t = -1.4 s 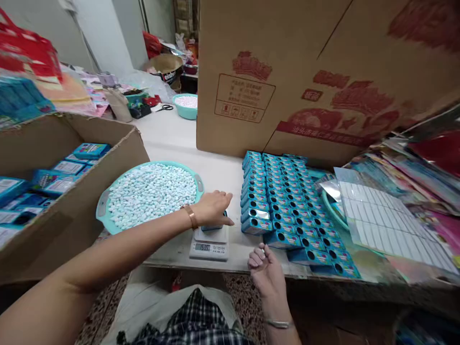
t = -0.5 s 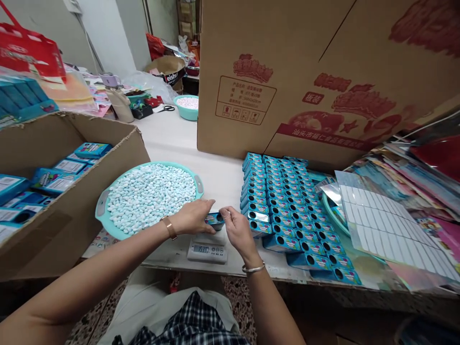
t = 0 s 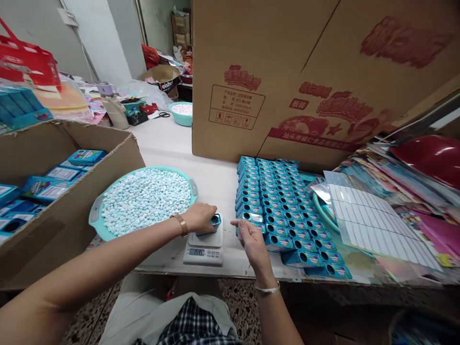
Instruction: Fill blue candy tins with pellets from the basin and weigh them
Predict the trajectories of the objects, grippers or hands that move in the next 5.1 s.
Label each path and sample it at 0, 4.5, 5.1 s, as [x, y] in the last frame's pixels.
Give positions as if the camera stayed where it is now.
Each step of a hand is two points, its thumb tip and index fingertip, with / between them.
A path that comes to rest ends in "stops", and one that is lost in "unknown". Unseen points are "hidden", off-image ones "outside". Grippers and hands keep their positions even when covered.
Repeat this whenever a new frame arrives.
left hand: [214, 229]/[213, 216] outside outside/[16, 202]

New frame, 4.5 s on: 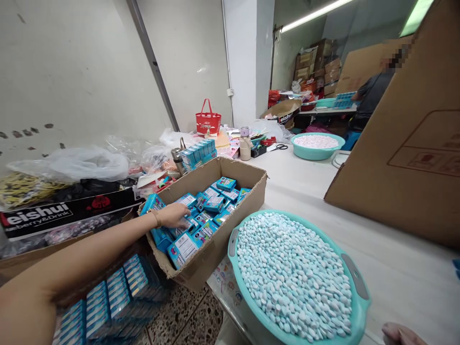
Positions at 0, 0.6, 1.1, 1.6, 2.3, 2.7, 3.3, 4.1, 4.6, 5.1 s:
blue candy tin: hidden hidden hidden [221, 172] [270, 270] [289, 251] [287, 245] [287, 238] [287, 238] [287, 242]
blue candy tin: hidden hidden hidden [217, 175] [270, 280] [290, 263] [286, 254] [284, 246] [285, 246] [282, 249]
left hand: [185, 226]/[191, 217] [187, 226]/[199, 210] [214, 210]/[224, 188] [223, 183]/[217, 165] [264, 288]/[266, 266] [290, 271]/[285, 245] [298, 262]/[280, 227] [298, 255]/[282, 219] [297, 258]/[283, 223] [298, 259]/[280, 224]

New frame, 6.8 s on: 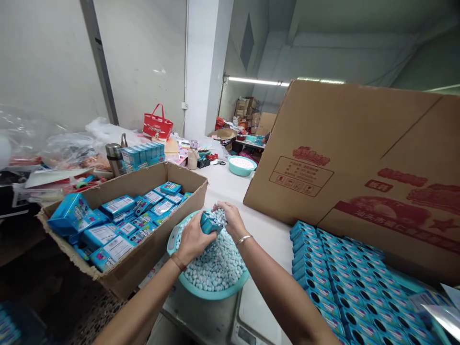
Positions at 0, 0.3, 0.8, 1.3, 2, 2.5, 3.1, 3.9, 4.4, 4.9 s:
blue candy tin: [210, 220] [211, 222] [209, 224] [203, 224] [210, 219] [223, 228] [272, 287] [260, 301] stops
blue candy tin: [207, 226] [208, 228] [205, 230] [202, 234] [212, 233] [231, 246] [287, 318] [212, 319] [217, 312] [221, 313]
left hand: [214, 232]/[207, 211] [215, 234]/[210, 213] [213, 234]/[206, 213] [211, 237]/[204, 215] [216, 237]/[205, 216] [238, 246]/[223, 223] [289, 327]/[284, 304] [212, 328]/[207, 309] [220, 324]/[213, 309] [200, 343]/[191, 314]
right hand: [217, 204]/[216, 208] [217, 204]/[217, 209] [216, 204]/[215, 207] [211, 208]/[211, 214] [224, 209]/[224, 215] [238, 217]/[240, 224] [290, 274]/[287, 281] [223, 247]/[222, 234] [210, 232]/[209, 233] [232, 220]/[229, 222]

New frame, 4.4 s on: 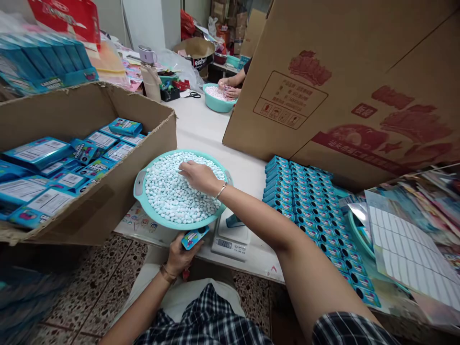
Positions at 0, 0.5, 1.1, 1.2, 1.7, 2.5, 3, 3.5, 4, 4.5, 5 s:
blue candy tin: [234, 220] [234, 220] [247, 217] [247, 215] [251, 213] [251, 218] [251, 218] [252, 216] [256, 216] [255, 217] [249, 218]
handful of pale candy pellets: [188, 173] [199, 171] [275, 202] [274, 206] [270, 205] [278, 204] [281, 204] [282, 205] [285, 210] [282, 206] [275, 205]
left hand: [199, 243]/[193, 234] [182, 258]/[169, 244] [257, 227]/[255, 204] [258, 224]/[257, 204] [256, 217]/[257, 209] [251, 213]/[247, 196] [244, 215]/[242, 203] [248, 217]/[249, 210] [259, 211]/[259, 210] [251, 205]/[252, 205] [241, 211]/[243, 206]
right hand: [180, 173]/[180, 173] [207, 158]/[203, 160] [280, 189]/[279, 193] [282, 193]/[279, 197] [279, 191]/[273, 197] [280, 194]/[280, 200] [284, 194]/[283, 200] [286, 196]/[284, 201] [289, 200]/[287, 205] [287, 193]/[280, 201] [286, 191]/[276, 199]

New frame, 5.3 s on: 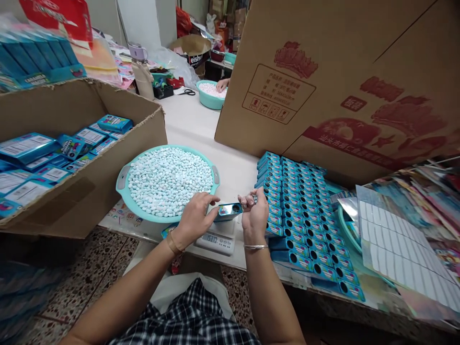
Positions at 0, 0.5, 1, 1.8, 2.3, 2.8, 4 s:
blue candy tin: [229, 212] [229, 212] [236, 213] [273, 246] [279, 244] [276, 241] [276, 241]
blue candy tin: [167, 232] [167, 232] [167, 232] [167, 232] [167, 232] [167, 232] [225, 213]
handful of pale candy pellets: [254, 199] [285, 209] [329, 263] hidden hidden [269, 263] [264, 202]
left hand: [217, 207]/[221, 202] [225, 206]/[228, 199] [235, 219]/[236, 214] [269, 242]/[258, 233] [281, 257]/[286, 256] [267, 250]/[273, 234] [222, 220]/[220, 205]
right hand: [262, 186]/[254, 195] [294, 197]/[288, 204] [334, 250]/[329, 258] [260, 252]/[255, 261] [260, 257]/[256, 267] [271, 250]/[268, 259] [270, 194]/[268, 193]

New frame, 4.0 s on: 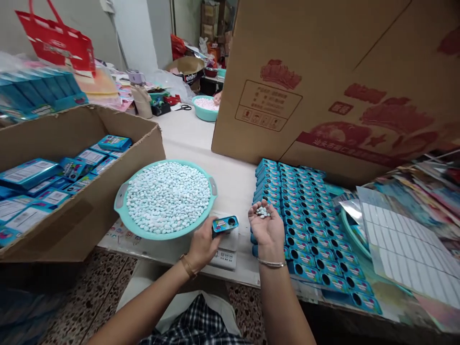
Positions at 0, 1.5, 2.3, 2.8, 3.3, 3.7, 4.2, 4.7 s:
handful of pale candy pellets: [262, 212] [238, 213] hidden hidden hidden hidden hidden hidden
handful of pale candy pellets: hidden hidden hidden [181, 178] [212, 177] [251, 212] [242, 210] [243, 212]
left hand: [221, 233]/[219, 218] [235, 228]/[235, 216] [172, 212]/[165, 198] [154, 248]/[151, 236] [202, 234]/[207, 222] [225, 234]/[225, 210] [234, 229]/[236, 217] [233, 228]/[236, 216]
right hand: [268, 204]/[265, 203] [246, 204]/[241, 205] [193, 187]/[194, 175] [176, 175]/[177, 181] [206, 161]/[206, 167] [257, 189]/[253, 199] [254, 194]/[246, 200] [253, 194]/[246, 202]

